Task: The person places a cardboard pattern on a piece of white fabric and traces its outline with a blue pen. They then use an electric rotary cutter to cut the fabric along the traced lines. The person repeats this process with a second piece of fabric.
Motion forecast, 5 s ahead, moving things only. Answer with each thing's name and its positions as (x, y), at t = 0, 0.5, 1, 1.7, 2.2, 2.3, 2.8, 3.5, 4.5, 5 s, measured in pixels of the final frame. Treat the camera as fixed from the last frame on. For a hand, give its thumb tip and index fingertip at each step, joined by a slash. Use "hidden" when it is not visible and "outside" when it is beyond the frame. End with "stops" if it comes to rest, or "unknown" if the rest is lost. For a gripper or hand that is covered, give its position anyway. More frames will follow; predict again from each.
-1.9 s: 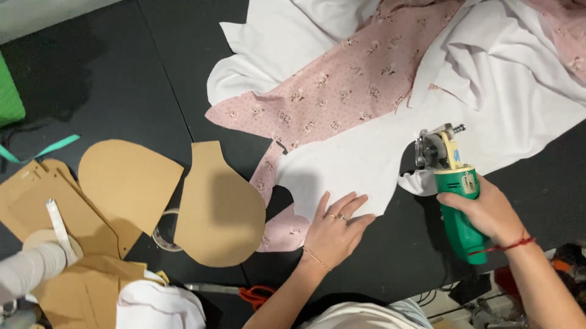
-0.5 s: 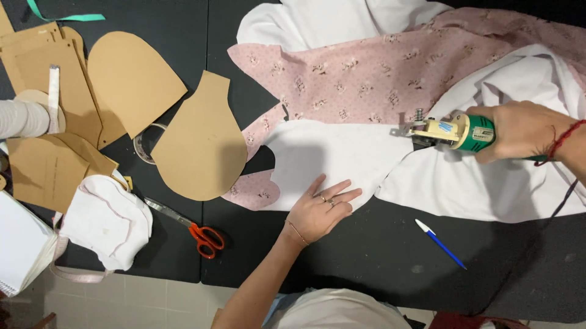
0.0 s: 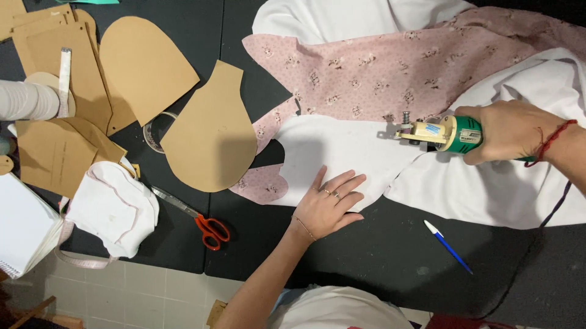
green electric rotary cutter: (458, 134) (447, 132) (430, 123) (363, 116) (457, 160) (465, 193) (427, 215) (389, 214) (331, 226) (297, 217)
left hand: (363, 215)/(358, 198) (361, 213)/(357, 197) (360, 213)/(356, 199) (335, 178)/(336, 175) (310, 145)/(312, 128) (310, 152)/(314, 134) (316, 235)/(325, 232) (274, 215)/(282, 213) (274, 202)/(272, 207) (270, 196)/(264, 198)
right hand: (468, 162)/(459, 135) (448, 162)/(443, 129) (440, 153)/(418, 111) (372, 144)/(371, 118) (455, 196)/(446, 153) (466, 229)/(449, 183) (436, 245)/(424, 206) (396, 244)/(385, 207) (311, 249)/(336, 222) (265, 222)/(301, 215)

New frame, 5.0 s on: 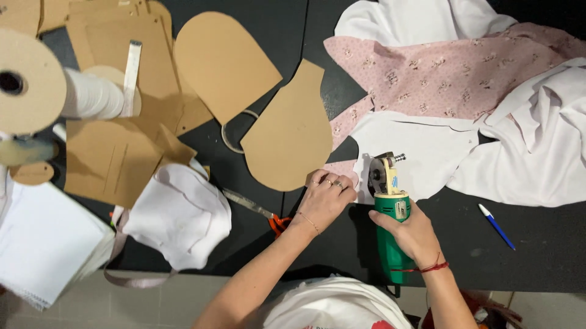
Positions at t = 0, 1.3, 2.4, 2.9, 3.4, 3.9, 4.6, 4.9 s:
green electric rotary cutter: (392, 208) (407, 181) (498, 304) (481, 307) (466, 297) (469, 285) (476, 268) (478, 262)
pear-shaped white fabric piece: (417, 155) (417, 155) (417, 155) (399, 221) stops
left hand: (356, 193)/(348, 195) (321, 166)/(331, 169) (383, 205)/(378, 197) (410, 270)/(412, 263) (418, 276)/(413, 273) stops
right hand: (365, 216)/(387, 208) (394, 182)/(399, 180) (485, 308)/(491, 301) (470, 315)/(475, 311) (456, 307)/(460, 296) (457, 293)/(462, 282) (464, 283)/(470, 266) (466, 278)/(474, 263)

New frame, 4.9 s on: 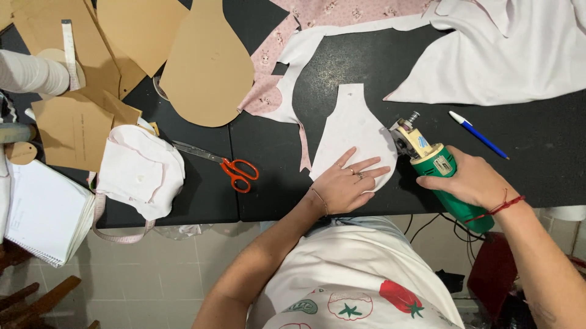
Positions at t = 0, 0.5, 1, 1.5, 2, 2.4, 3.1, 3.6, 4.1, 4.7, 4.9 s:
green electric rotary cutter: (433, 164) (430, 150) (416, 137) (410, 117) (476, 188) (450, 232) (414, 243) (413, 231) (405, 224) (389, 214) (421, 213)
pear-shaped white fabric piece: (354, 139) (354, 140) (355, 140) (355, 140) (374, 157) stops
left hand: (372, 194)/(365, 190) (373, 194)/(365, 189) (374, 194)/(367, 189) (374, 193)/(367, 190) (400, 222)/(402, 217) (309, 194)/(300, 210) (304, 181)/(296, 196) (303, 184)/(296, 198) (300, 187)/(294, 201) (279, 193)/(278, 206) (285, 190)/(283, 202)
right hand: (417, 182)/(434, 169) (415, 169)/(429, 150) (402, 155)/(418, 141) (392, 127)/(410, 113) (455, 196)/(471, 184) (445, 254)/(448, 220) (405, 263)/(410, 233) (404, 256)/(407, 228) (396, 250)/(399, 223) (381, 240)/(385, 213) (402, 233)/(416, 200)

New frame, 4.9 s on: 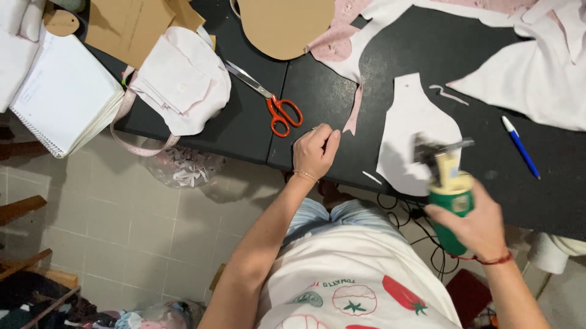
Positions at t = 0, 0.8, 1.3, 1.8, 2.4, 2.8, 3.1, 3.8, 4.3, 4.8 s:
green electric rotary cutter: (450, 196) (516, 173) (551, 162) (572, 187) (565, 163) (544, 67) (532, 59) (413, 23) (444, 98) (555, 170)
pink floral fabric with white reverse: (531, 59) (531, 59) (531, 59) outside outside outside outside stops
pear-shaped white fabric piece: (414, 135) (427, 147) (298, 59) outside stops
pink and white fabric scrap: hidden hidden hidden hidden outside outside (351, 48) (337, 102) (162, 174) hidden
left hand: (333, 130)/(325, 144) (434, 122)/(417, 123) outside (425, 4)/outside outside outside/(447, 11) (387, 98)/(378, 103) (339, 146)/(326, 141) (178, 171)/(159, 176) (322, 100)/(327, 94)

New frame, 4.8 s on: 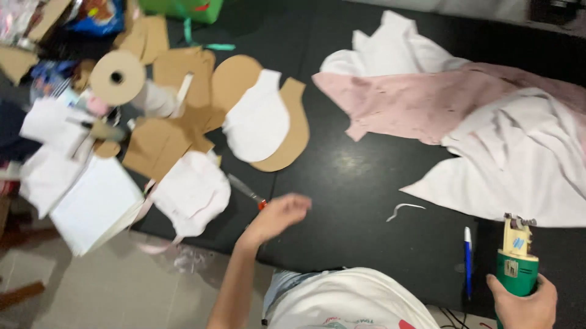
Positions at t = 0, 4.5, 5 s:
green electric rotary cutter: (517, 267) (545, 261) (545, 261)
pink floral fabric with white reverse: (467, 119) (453, 91) (449, 85)
left hand: (304, 213)/(308, 207) (312, 139)/(312, 137) (327, 125)/(313, 116)

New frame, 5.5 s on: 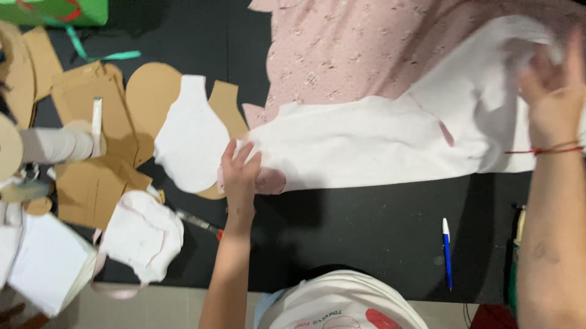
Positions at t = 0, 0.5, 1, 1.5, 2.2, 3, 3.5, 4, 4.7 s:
pink floral fabric with white reverse: (403, 105) (452, 112) (534, 147) hidden (412, 170) (421, 135) (432, 139) (466, 164) (360, 230)
left hand: (259, 155)/(239, 141) (288, 174)/(287, 166) (286, 119)/(291, 112) (255, 164)/(255, 166) (248, 225)/(241, 218) (294, 147)/(288, 146) (283, 141)/(286, 142) (338, 170)/(327, 144) (208, 202)/(179, 196)
right hand: (526, 70)/(564, 33) (469, 168)/(471, 172) outside/(585, 96) outside (473, 234)/(479, 241) (401, 148)/(400, 141) (400, 151)/(398, 153) (415, 175)/(432, 151) (446, 277)/(451, 278)

